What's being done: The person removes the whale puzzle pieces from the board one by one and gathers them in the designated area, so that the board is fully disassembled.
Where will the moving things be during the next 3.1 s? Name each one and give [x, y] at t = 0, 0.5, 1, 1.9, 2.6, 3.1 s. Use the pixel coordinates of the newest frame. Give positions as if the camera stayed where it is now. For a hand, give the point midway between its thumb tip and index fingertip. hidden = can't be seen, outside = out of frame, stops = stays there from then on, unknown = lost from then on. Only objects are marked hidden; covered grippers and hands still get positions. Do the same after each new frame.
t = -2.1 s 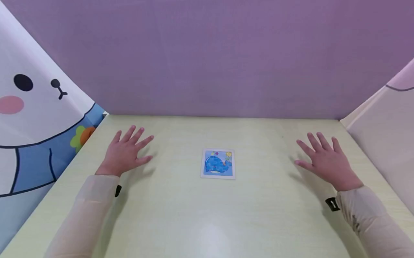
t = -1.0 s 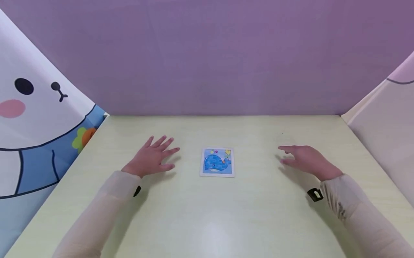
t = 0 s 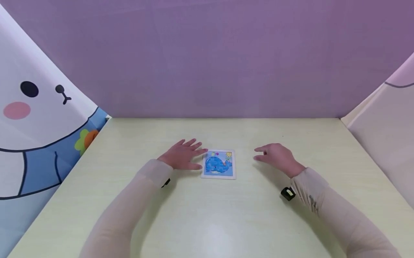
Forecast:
left hand: [203, 160] [213, 167] unknown
right hand: [254, 156] [243, 158] [235, 156] [229, 156] stops

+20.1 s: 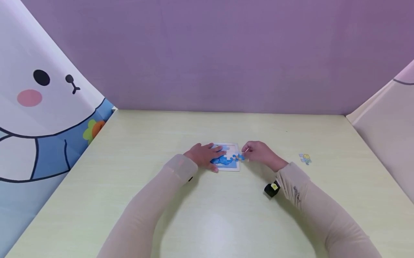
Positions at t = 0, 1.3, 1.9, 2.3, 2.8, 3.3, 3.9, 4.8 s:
blue whale-tail puzzle piece: [239, 157] [257, 164] [266, 165] [274, 166] [283, 167] [293, 170] [307, 172] [313, 174]
right hand: [242, 154] [259, 160] [267, 162] [275, 163] [285, 164] [295, 167] [310, 168] [315, 171]

